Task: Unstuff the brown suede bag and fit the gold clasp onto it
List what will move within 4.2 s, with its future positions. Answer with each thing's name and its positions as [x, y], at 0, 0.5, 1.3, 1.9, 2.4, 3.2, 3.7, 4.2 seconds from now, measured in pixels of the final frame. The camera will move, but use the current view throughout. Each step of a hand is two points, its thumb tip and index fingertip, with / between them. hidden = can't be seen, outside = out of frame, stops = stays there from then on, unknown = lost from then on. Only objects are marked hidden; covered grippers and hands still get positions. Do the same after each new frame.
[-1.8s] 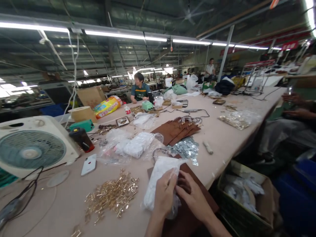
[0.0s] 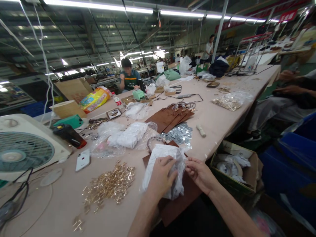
clear plastic bag of white packets: [164, 170] [166, 167] [165, 167] [154, 171] [153, 178] [155, 178] [153, 175] [154, 173]
left hand: [176, 171]/[179, 160] [173, 164]/[176, 166] [169, 159]/[171, 160] [160, 159]/[164, 163] [151, 163]/[155, 167] [162, 160]/[161, 167] [156, 156]/[157, 163] [169, 159]/[170, 160]
right hand: [184, 161]/[186, 162] [180, 172]/[176, 159] [185, 168]/[184, 168] [172, 168]/[174, 170] [173, 178]/[177, 180] [170, 174]/[174, 173] [172, 173]/[176, 176] [171, 165]/[171, 166]

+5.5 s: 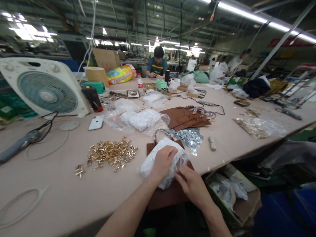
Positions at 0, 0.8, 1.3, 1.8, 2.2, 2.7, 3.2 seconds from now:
clear plastic bag of white packets: [164, 162] [161, 166] [165, 167] [160, 167] [159, 166] [156, 169] [162, 172]
left hand: [177, 151]/[178, 154] [172, 155]/[178, 149] [171, 175]/[172, 175] [172, 178]/[165, 179] [171, 167]/[161, 174] [168, 166]/[157, 170] [169, 165]/[161, 169]
right hand: [174, 174]/[177, 180] [176, 180]/[174, 183] [175, 187]/[174, 179] [164, 185]/[161, 182] [167, 186]/[169, 195] [166, 189]/[166, 181] [186, 181]/[188, 173]

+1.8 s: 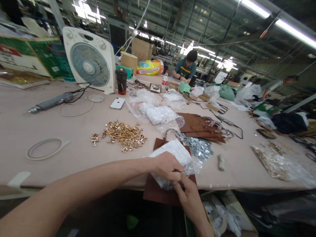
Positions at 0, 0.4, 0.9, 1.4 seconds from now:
left hand: [182, 178]/[174, 175] [185, 166]/[171, 169] [182, 164]/[169, 164] [183, 164]/[174, 164]
right hand: [173, 181]/[170, 176] [176, 183]/[175, 192] [175, 184]/[175, 177] [198, 185]/[200, 180]

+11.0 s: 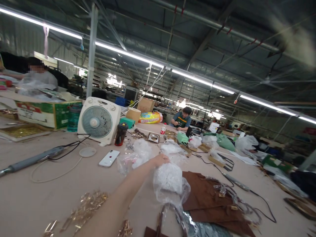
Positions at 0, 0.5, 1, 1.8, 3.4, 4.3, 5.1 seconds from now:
clear plastic bag of white packets: [169, 182] [169, 182] [169, 182] [164, 177] [169, 176] [169, 180] [169, 180]
white paper-wrapped packet: hidden hidden hidden hidden hidden [173, 197] outside
left hand: [172, 161]/[169, 164] [161, 162]/[163, 157] [154, 225]/[157, 223] [156, 225]/[161, 225] [164, 234]/[163, 224] [158, 216]/[159, 209] outside/[156, 233]

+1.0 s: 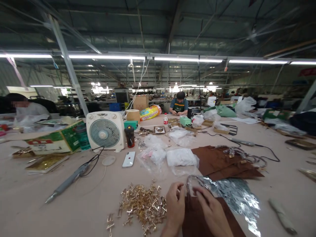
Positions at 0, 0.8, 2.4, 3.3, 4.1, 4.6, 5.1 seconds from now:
white paper-wrapped packet: hidden hidden hidden [191, 168] [195, 208] [211, 226] outside
narrow white paper-wrapped packet: hidden hidden hidden hidden [181, 215] [179, 222] [181, 229]
left hand: [182, 188]/[185, 187] [184, 189]/[188, 188] [191, 193]/[189, 188] [184, 183]/[183, 179] [183, 197]/[186, 193] [179, 206]/[177, 196] [179, 211]/[177, 197]
right hand: [198, 193]/[193, 188] [173, 165]/[170, 163] [181, 156]/[181, 156] [190, 168]/[194, 164] [205, 212]/[202, 206] [214, 227]/[211, 219] outside/[207, 228]

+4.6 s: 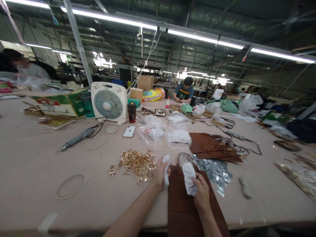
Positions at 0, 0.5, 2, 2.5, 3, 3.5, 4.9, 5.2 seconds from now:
white paper-wrapped packet: [189, 178] [185, 187] [178, 168] [178, 169] [180, 172] [186, 166] [176, 164] [172, 160]
narrow white paper-wrapped packet: [166, 169] [167, 174] [168, 193] stops
left hand: [169, 162]/[168, 157] [168, 165]/[168, 158] [177, 167]/[175, 166] [178, 165]/[177, 166] [176, 163]/[176, 167] [176, 162]/[173, 155] [168, 155]/[168, 152] [167, 141]/[168, 140]
right hand: [192, 177]/[191, 174] [188, 185]/[186, 179] [182, 170]/[183, 160] [181, 168]/[185, 161] [178, 171]/[177, 165] [190, 166]/[191, 160] unknown

